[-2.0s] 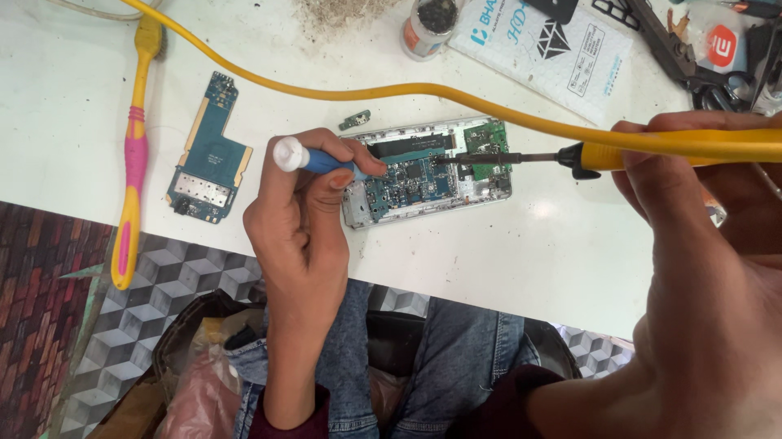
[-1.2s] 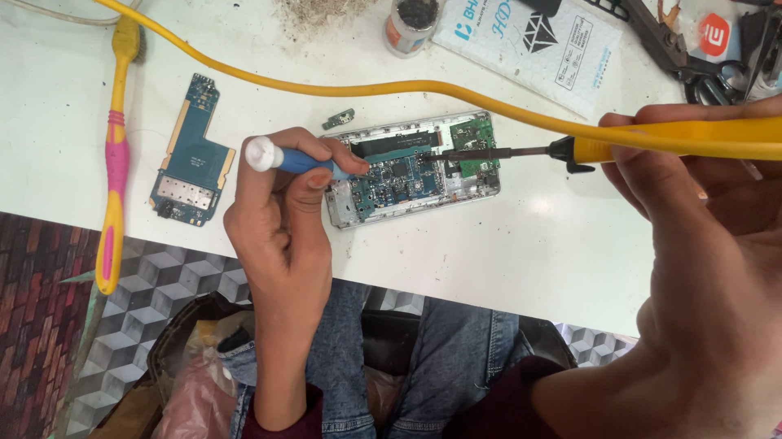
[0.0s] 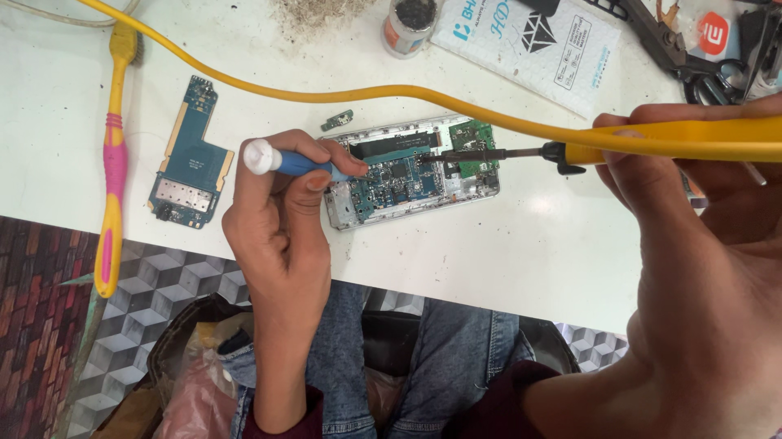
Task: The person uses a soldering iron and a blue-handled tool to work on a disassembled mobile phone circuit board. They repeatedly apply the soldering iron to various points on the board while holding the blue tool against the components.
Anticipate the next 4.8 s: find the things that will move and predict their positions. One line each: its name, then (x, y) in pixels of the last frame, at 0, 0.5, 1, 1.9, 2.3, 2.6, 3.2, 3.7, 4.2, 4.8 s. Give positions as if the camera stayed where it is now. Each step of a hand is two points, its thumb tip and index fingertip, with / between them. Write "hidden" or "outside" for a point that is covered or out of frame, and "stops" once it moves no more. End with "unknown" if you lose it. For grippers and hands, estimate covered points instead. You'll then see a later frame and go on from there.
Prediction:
right hand: (633, 144)/(694, 108) (647, 119)/(666, 119) (622, 139)/(645, 126) (633, 126)/(655, 115) (630, 125)/(655, 115) (638, 126)/(658, 113) (639, 127)/(655, 115) (633, 131)/(657, 116) (638, 131)/(659, 113) (631, 136)/(669, 111)

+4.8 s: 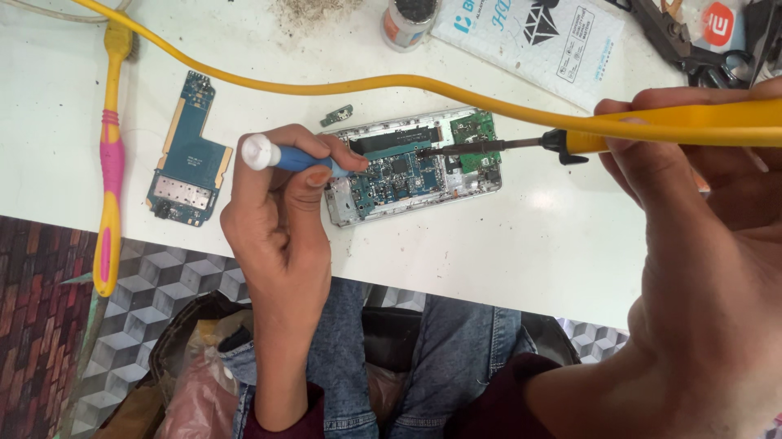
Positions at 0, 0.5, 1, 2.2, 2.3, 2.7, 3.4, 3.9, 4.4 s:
yellow soldering iron: (590, 140) (597, 132) (599, 134) (598, 133) (597, 133) (605, 133) (603, 136) (609, 134) (612, 122)
right hand: (640, 126)/(680, 99) (642, 139)/(724, 95) (649, 123)/(739, 90) (647, 124)/(705, 93) (645, 116)/(703, 94) (659, 111)/(689, 95) (662, 118)/(668, 102) (669, 110)/(676, 94) (664, 111)/(677, 91)

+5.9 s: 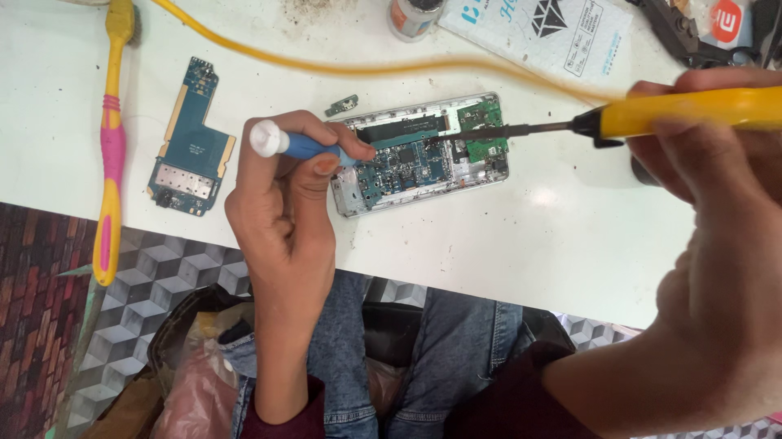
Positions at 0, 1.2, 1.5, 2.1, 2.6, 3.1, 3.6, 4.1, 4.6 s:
yellow soldering iron: (627, 118) (588, 110) (584, 108) (581, 112) (570, 112) (545, 123) (549, 123) (559, 121) (555, 114)
blue screwdriver with white cap: (304, 146) (304, 148) (303, 146) (306, 147) (304, 144) (301, 144) (297, 143) (300, 144) (260, 169)
left hand: (314, 140)/(333, 151) (310, 143)/(335, 150) (309, 142)/(333, 149) (307, 143)/(336, 147) (308, 138)/(334, 142) (305, 141)/(327, 138) (308, 139)/(324, 140) (318, 139)/(328, 143) (303, 163)/(307, 156)
right hand: (696, 113)/(699, 96) (643, 93)/(660, 75) (644, 95)/(653, 71) (639, 99)/(645, 72) (628, 95)/(638, 78) (574, 121)/(599, 112) (574, 121)/(606, 103) (603, 149)/(677, 94) (598, 144)/(676, 91)

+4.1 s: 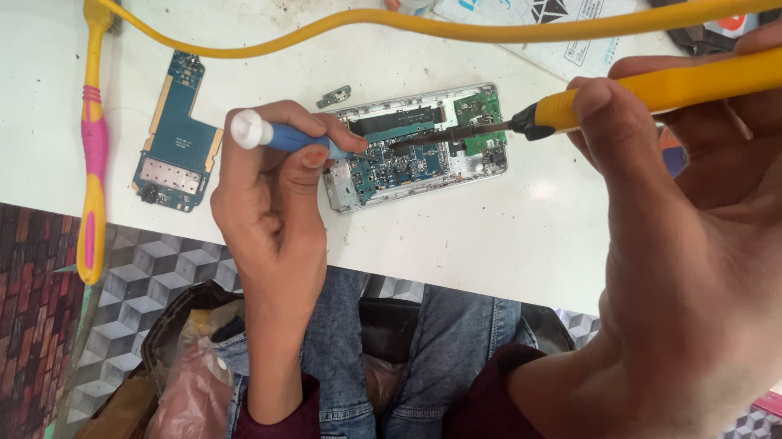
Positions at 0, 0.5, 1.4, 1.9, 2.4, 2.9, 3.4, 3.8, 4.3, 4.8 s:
yellow soldering iron: (561, 110) (557, 103) (691, 81) (663, 82) (692, 79) (697, 68) (573, 95) (571, 102) stops
blue screwdriver with white cap: (291, 138) (247, 165) hidden hidden hidden hidden (238, 103) (299, 125) (296, 120) (310, 121)
left hand: (309, 133)/(321, 137) (292, 157)/(296, 150) outside outside outside outside (280, 91)/(282, 69) (310, 124)/(328, 123) (313, 124)/(327, 123) (331, 123)/(341, 124)
right hand: (608, 139)/(686, 79) (602, 134)/(686, 75) (593, 138)/(724, 59) (590, 99)/(690, 38) (600, 95)/(688, 19) (599, 105)/outside (616, 136)/(714, 37) (614, 137)/(738, 34) (613, 142)/(746, 28) (635, 124)/(737, 21)

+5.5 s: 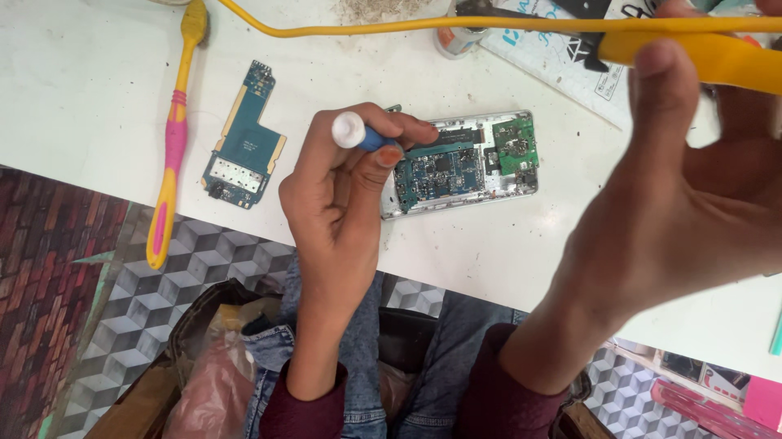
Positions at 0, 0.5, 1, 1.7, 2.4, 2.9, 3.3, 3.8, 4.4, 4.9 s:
yellow soldering iron: (628, 49) (643, 47) (611, 155) (602, 160) (601, 163) (592, 116) (611, 134) (607, 129) stops
blue screwdriver with white cap: (371, 139) (379, 140) (377, 136) (371, 137) (397, 148) (374, 144) (370, 140) (362, 138) (372, 143) (375, 142)
left hand: (392, 140)/(396, 139) (394, 141)/(403, 138) (394, 140)/(401, 132) (392, 138)/(395, 122) (398, 144)/(408, 141) (381, 141)/(394, 142) (380, 138)/(388, 145) (381, 141)/(384, 145) (391, 144)/(392, 154) (391, 144)/(393, 151)
right hand: (659, 75)/(716, 43) (682, 81)/(733, 49) (655, 156)/(719, 106) (648, 154)/(704, 104) (636, 165)/(696, 110) (636, 117)/(708, 48) (648, 128)/(726, 67) (647, 138)/(727, 79) (644, 135)/(704, 80) (638, 134)/(714, 79)

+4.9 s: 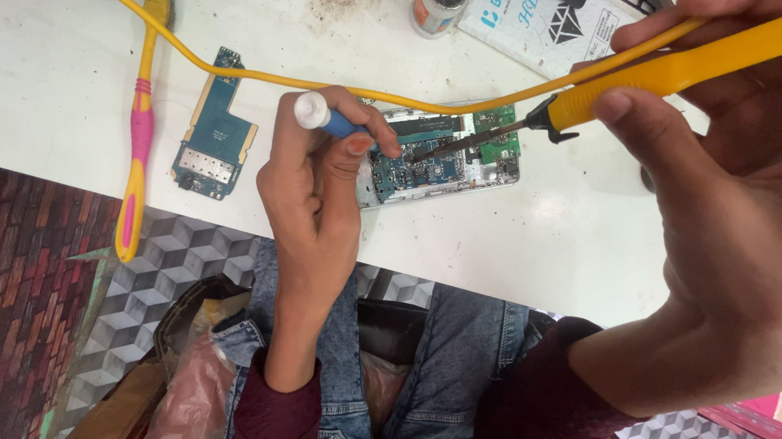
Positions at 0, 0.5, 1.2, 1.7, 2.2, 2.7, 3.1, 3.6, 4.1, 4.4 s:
yellow soldering iron: (574, 106) (571, 108) (572, 107) (700, 122) (692, 99) (702, 117) (674, 107) (658, 116) (622, 127) (603, 120)
green square circuit board: (496, 134) (496, 134) (496, 134) (496, 134) (496, 134) (502, 135) (481, 139) (484, 137) stops
right hand: (610, 108)/(682, 45) (611, 106)/(678, 42) (611, 102)/(674, 35) (725, 137)/(740, 112) (736, 120)/(744, 117) (730, 132)/(743, 106) (713, 141)/(730, 96) (699, 129)/(710, 111) (665, 123)/(681, 101) (647, 111)/(664, 96)

